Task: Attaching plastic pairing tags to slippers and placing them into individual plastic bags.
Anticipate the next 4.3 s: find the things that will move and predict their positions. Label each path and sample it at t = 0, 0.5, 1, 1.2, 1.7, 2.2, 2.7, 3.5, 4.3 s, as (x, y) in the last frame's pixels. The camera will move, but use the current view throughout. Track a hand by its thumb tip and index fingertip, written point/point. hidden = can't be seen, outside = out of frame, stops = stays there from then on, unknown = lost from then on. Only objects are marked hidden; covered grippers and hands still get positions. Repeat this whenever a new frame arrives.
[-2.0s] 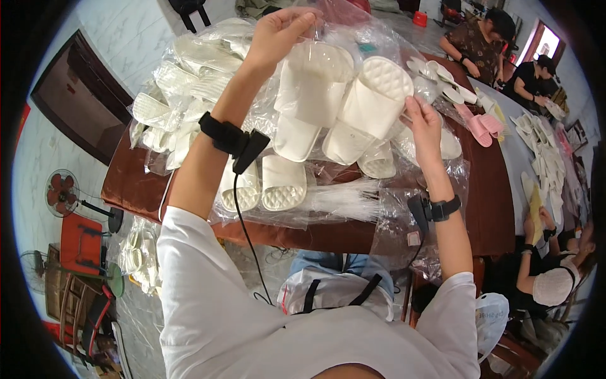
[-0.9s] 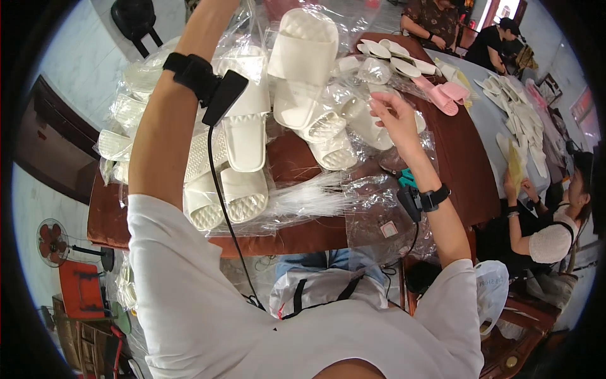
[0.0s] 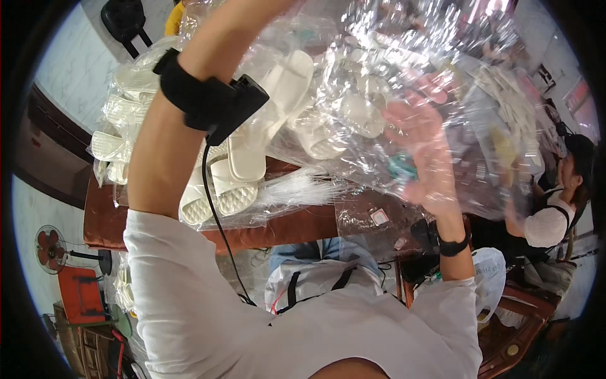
clear plastic bag: (407, 109) (397, 152) (385, 181) (392, 185) (397, 189) (393, 192) (391, 194) stops
teal-handled scissors: (401, 166) (401, 166) (401, 166) (401, 166) (401, 166) (401, 166) (401, 166) (397, 168) (401, 178)
right hand: (388, 198)/(408, 93) (446, 171)/(435, 166) (429, 136)/(428, 142) (421, 136)/(422, 140) (426, 140)/(428, 140) (358, 256)/(354, 236) (367, 272)/(364, 262) (411, 177)/(415, 166) (416, 191)/(421, 180)

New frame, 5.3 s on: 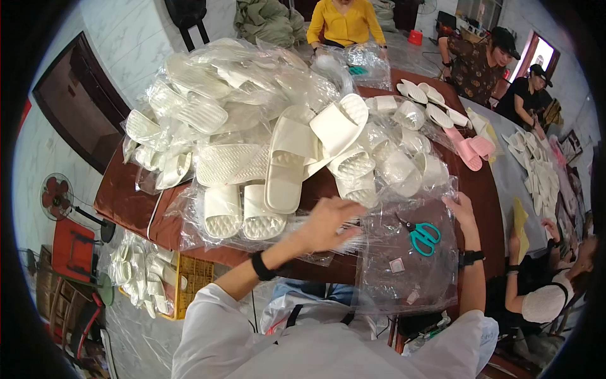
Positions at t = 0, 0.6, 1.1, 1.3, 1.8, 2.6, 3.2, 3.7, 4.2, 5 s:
white slide slipper: (289, 159) (289, 159) (295, 140) (299, 136) (308, 201) (297, 238) (301, 237) stops
white slide slipper: (333, 133) (332, 132) (334, 138) (351, 139) (376, 210) (367, 262) stops
left hand: (357, 232)/(364, 206) (322, 141)/(324, 151) (329, 137)/(326, 138) (327, 134)/(325, 135) (340, 205)/(341, 200) (313, 243)/(317, 241) (314, 244)/(317, 244) (316, 272)/(309, 274) (356, 223)/(357, 216) (356, 227)/(356, 221)
right hand: (446, 200)/(449, 196) (424, 222)/(422, 212) (370, 238)/(372, 223) (370, 231)/(375, 214) (369, 221)/(374, 198) (389, 240)/(389, 234) (373, 217)/(374, 211) (377, 215)/(381, 210) (367, 223)/(368, 217) (367, 227)/(369, 223)

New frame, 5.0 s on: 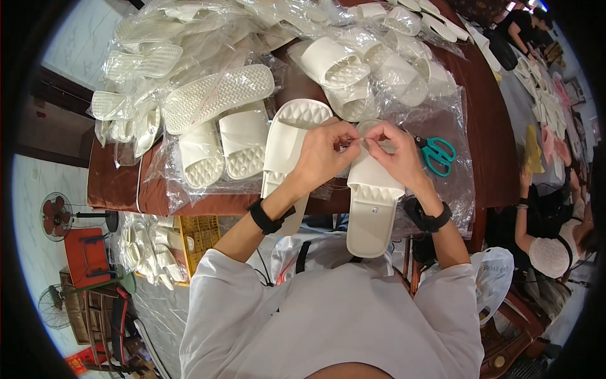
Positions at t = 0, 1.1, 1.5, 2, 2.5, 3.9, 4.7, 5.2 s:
white slide slipper: (286, 161) (286, 161) (286, 161) (286, 161) (286, 161) (286, 161) (308, 177) (325, 172)
white slide slipper: (374, 189) (374, 189) (374, 189) (374, 189) (374, 189) (374, 189) (364, 180) (379, 183)
left hand: (356, 145)/(355, 137) (354, 145)/(353, 144) (352, 143)/(349, 144) (352, 142)/(348, 145) (350, 142)/(349, 142) (281, 83)/(305, 91) (289, 156)/(286, 115) (304, 160)/(315, 119)
right hand: (369, 143)/(371, 138) (366, 146)/(369, 140) (363, 145)/(368, 139) (361, 145)/(367, 138) (360, 142)/(361, 138) (383, 139)/(389, 125) (364, 172)/(363, 161) (345, 167)/(353, 126)

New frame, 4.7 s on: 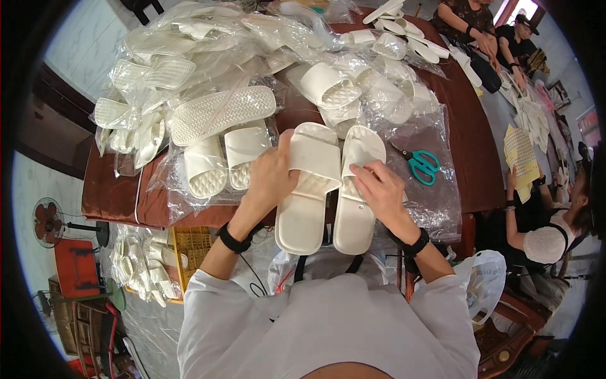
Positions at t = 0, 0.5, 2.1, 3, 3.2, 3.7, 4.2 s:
white slide slipper: (308, 188) (322, 180) (452, 142) (452, 142) (452, 142) (452, 142) hidden
white slide slipper: (358, 189) (370, 192) (479, 161) (479, 161) (479, 161) (479, 161) hidden
left hand: (289, 170)/(287, 133) (304, 172)/(314, 135) (321, 247)/(328, 243) (302, 197)/(295, 185) (301, 186)/(294, 185) (298, 175)/(293, 174) (304, 190)/(298, 180)
right hand: (357, 184)/(356, 173) (339, 181)/(347, 142) (428, 145)/(422, 114) (329, 219)/(328, 217) (321, 208)/(320, 204) (309, 175)/(316, 160) (334, 198)/(341, 187)

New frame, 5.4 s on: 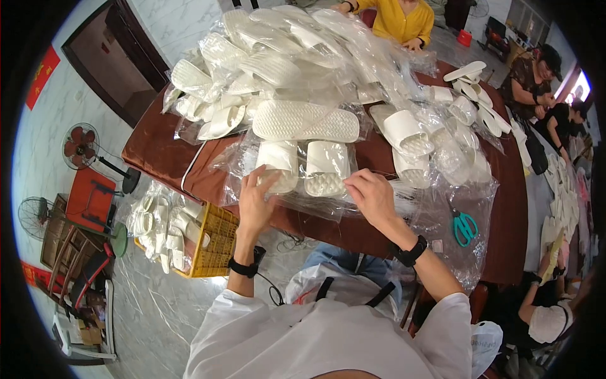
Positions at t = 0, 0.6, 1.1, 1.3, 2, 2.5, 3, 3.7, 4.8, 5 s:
white slide slipper: (276, 165) (326, 185) (368, 202) (395, 197) (409, 176) (418, 145) (423, 122) (395, 148) stops
white slide slipper: (327, 168) (391, 159) (389, 156) (409, 141) (393, 120) (380, 114) (362, 114) (393, 127) (375, 106) (362, 125)
clear plastic bag: (302, 171) (383, 146) (382, 181) (405, 170) (408, 147) (409, 117) (424, 89) (551, 140) (450, 227) (449, 231)
left hand: (279, 199)/(277, 168) (373, 114)/(369, 110) (433, 234)/(437, 218) (406, 149)/(402, 125) (413, 79)/(412, 84) (391, 33)/(398, 39) outside (431, 162)/(445, 125) (383, 123)/(391, 101) (421, 193)/(444, 182)
right hand: (348, 187)/(348, 181) (413, 169)/(426, 156) (424, 172)/(429, 160) (442, 154)/(441, 142) (470, 139)/(477, 127) (474, 131)/(470, 130) (482, 122)/(477, 119) (579, 175)/(576, 169) (490, 213)/(489, 218) (487, 212)/(487, 216)

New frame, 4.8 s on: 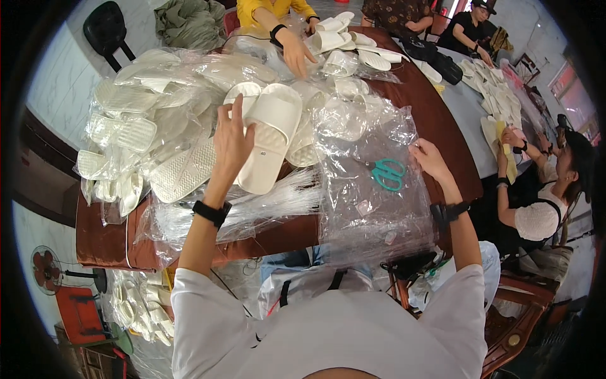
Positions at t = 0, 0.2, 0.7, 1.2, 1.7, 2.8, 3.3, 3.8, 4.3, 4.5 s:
teal-handled scissors: (385, 173) (385, 173) (385, 173) (403, 166) (419, 169) (386, 176) stops
white slide slipper: (269, 137) (269, 137) (269, 137) (269, 137) (269, 137) (271, 138) (284, 193) (292, 211) stops
white slide slipper: (239, 109) (235, 134) (235, 134) (235, 134) (235, 134) (231, 148) (232, 205) (250, 225) stops
clear plastic bag: (374, 180) (376, 185) (378, 186) (382, 191) (373, 189) stops
left hand: (248, 122)/(244, 98) (310, 171)/(327, 149) (344, 215)/(342, 173) (350, 215)/(344, 172) (363, 216)/(343, 173) (257, 122)/(256, 98) (259, 163)/(255, 149) (273, 190)/(265, 176) (277, 201)/(269, 168) (276, 198)/(270, 167)
right hand: (411, 147)/(413, 151) (408, 146)/(410, 150) (423, 144)/(412, 146) (410, 171)/(415, 161) (426, 177)/(430, 170) (358, 234)/(355, 223) (334, 224)/(332, 217) (307, 226)/(318, 222) (299, 236)/(305, 229) (289, 241)/(289, 233)

